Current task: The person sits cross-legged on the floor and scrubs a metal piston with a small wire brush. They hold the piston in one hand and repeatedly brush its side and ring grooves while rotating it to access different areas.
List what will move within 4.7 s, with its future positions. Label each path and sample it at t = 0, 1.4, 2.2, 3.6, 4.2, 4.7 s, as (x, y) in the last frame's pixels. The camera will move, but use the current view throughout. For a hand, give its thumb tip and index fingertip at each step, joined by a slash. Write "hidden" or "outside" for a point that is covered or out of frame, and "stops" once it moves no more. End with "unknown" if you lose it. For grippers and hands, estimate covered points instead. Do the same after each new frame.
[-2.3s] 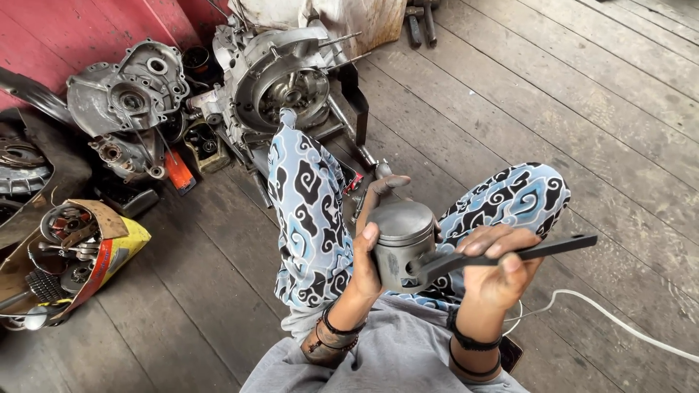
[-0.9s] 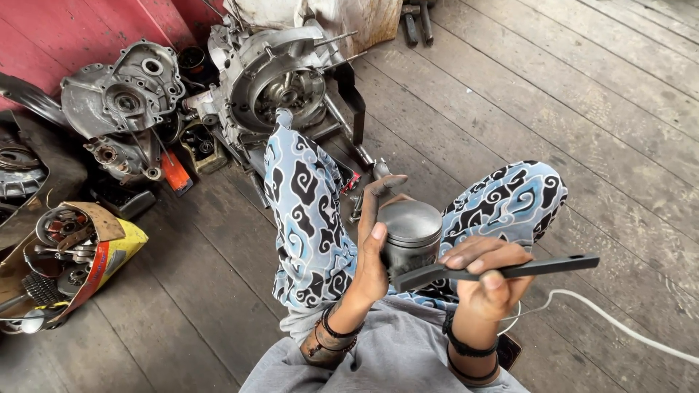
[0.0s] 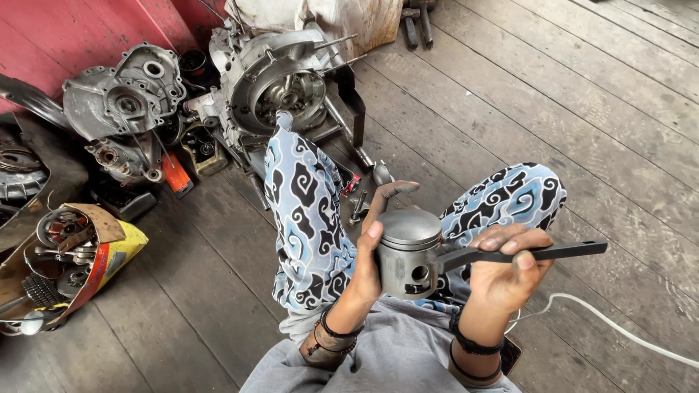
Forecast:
black-handled wire brush: (520, 255) (532, 264) (526, 278) (514, 267) (512, 267) (511, 274)
left hand: (379, 223)/(414, 190) (375, 223)/(405, 189) (380, 223)/(404, 188) (377, 226)/(415, 166) (373, 225)/(403, 174) (372, 226)/(404, 177)
right hand: (523, 253)/(508, 250) (533, 263)/(517, 257) (525, 274)/(510, 268) (526, 271)/(507, 264) (511, 264)/(498, 262) (513, 271)/(495, 268)

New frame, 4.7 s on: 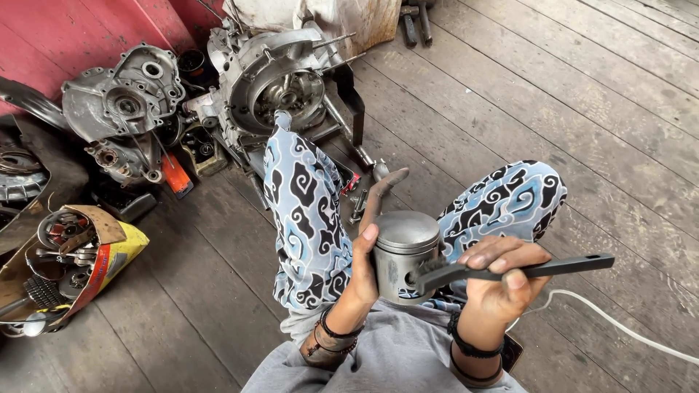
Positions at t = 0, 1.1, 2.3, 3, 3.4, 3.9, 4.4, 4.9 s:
silver metal piston: (405, 257) (400, 247) (394, 250) (389, 249) (398, 256) (402, 253) (409, 237) (417, 242)
black-handled wire brush: (511, 273) (506, 259) (496, 273) (497, 259) (504, 254) (502, 253) (511, 255) (514, 264)
left hand: (372, 226)/(404, 177) (365, 223)/(390, 165) (352, 222)/(399, 172) (349, 213)/(397, 172) (361, 221)/(408, 179) (371, 232)/(407, 175) (414, 226)/(417, 188) (385, 212)/(425, 185)
right hand: (514, 271)/(496, 268) (514, 263)/(494, 259) (496, 279)/(478, 275) (502, 261)/(484, 258) (514, 256)/(494, 251) (516, 257)/(498, 251) (512, 260)/(495, 254) (510, 263)/(494, 259)

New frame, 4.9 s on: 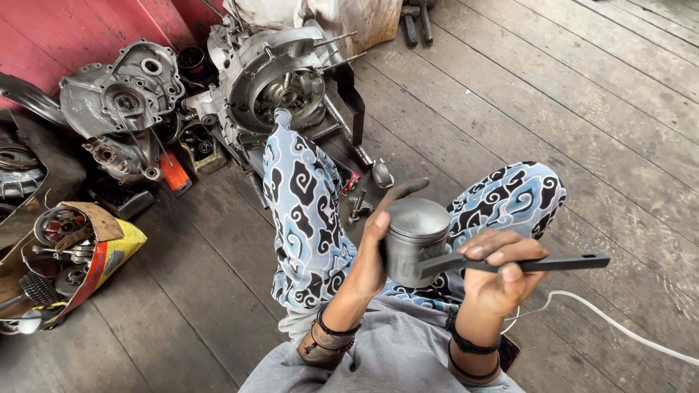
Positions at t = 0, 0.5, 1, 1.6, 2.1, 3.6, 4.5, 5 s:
silver metal piston: (416, 242) (410, 246) (412, 234) (394, 229) (388, 229) (385, 231) (387, 232) (399, 231)
black-handled wire brush: (513, 265) (519, 274) (520, 242) (496, 255) (483, 273) (486, 267) (493, 252) (484, 262)
left hand: (385, 212)/(425, 185) (396, 253)/(429, 212) (396, 213)/(439, 195) (369, 216)/(415, 184) (367, 218)/(404, 184) (334, 223)/(402, 184) (343, 200)/(414, 184) (359, 196)/(424, 182)
right hand: (509, 264)/(493, 260) (517, 274)/(501, 269) (524, 245)/(511, 239) (497, 259)/(479, 256) (472, 272)/(461, 271) (485, 271)/(469, 270) (499, 252)/(483, 251) (486, 265)/(469, 265)

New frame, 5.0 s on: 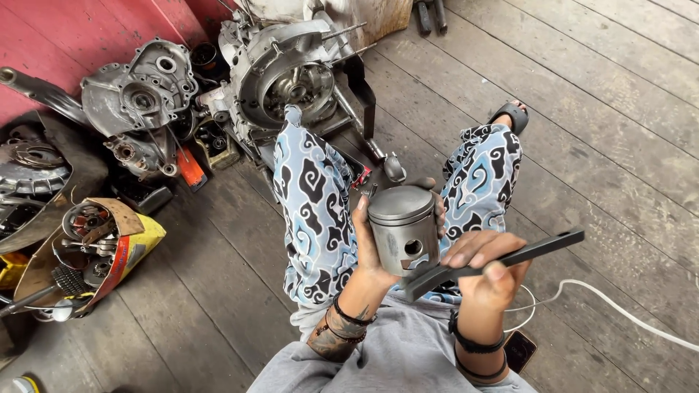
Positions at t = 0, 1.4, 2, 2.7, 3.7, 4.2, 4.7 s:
silver metal piston: (405, 230) (406, 238) (406, 237) (411, 238) (421, 244) stops
black-handled wire brush: (494, 263) (517, 274) (515, 272) (531, 267) (542, 267) (534, 276) (542, 277)
left hand: (364, 194)/(432, 180) (371, 217)/(433, 195) (370, 214)/(428, 191) (377, 212)/(434, 193) (391, 201)/(439, 200) stops
right hand: (495, 266)/(477, 266) (507, 272)/(491, 270) (506, 272)/(490, 269) (524, 265)/(511, 260) (538, 265)/(527, 257) (527, 274)/(514, 266) (533, 275)/(521, 265)

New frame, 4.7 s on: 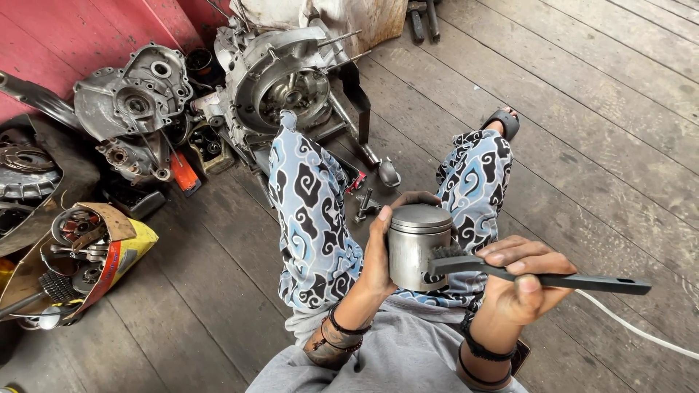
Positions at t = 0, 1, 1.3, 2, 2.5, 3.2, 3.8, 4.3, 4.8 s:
black-handled wire brush: (537, 278) (548, 274) (542, 276) (544, 279) (542, 272) (551, 272) (551, 277) (560, 276) (548, 267)
right hand: (528, 277)/(517, 268) (541, 270)/(533, 263) (534, 272)/(522, 266) (533, 275)/(521, 267) (533, 267)/(525, 264) (546, 267)/(534, 261) (543, 271)/(533, 265) (552, 271)/(541, 264) (542, 265)/(528, 260)

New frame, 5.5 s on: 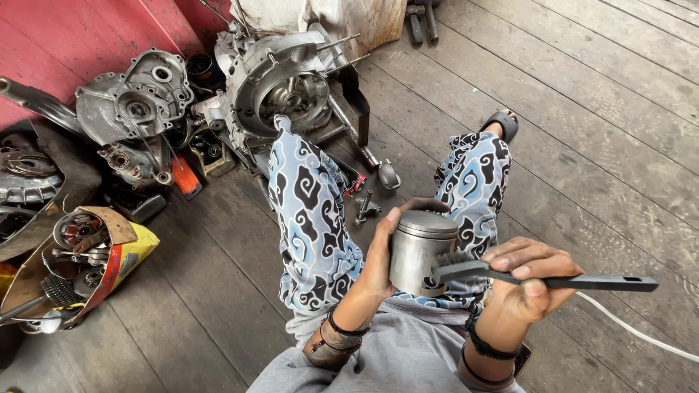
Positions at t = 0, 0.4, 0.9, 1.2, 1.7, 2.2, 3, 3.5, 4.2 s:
black-handled wire brush: (544, 282) (551, 288) (555, 286) (551, 287) (551, 282) (553, 271) (567, 262) (572, 254) (566, 278)
left hand: (398, 209)/(443, 208) (395, 207)/(441, 205) (400, 208)/(445, 207) (397, 209)/(442, 206) (393, 209)/(439, 206) (384, 214)/(435, 208) (390, 208)/(439, 206) (397, 211)/(441, 207) (401, 218)/(447, 212)
right hand: (531, 280)/(516, 273) (535, 282)/(521, 275) (540, 281)/(528, 273) (535, 281)/(519, 274) (538, 278)/(523, 271) (553, 274)/(538, 263) (560, 259)/(554, 248) (555, 256)/(584, 245) (547, 278)/(593, 267)

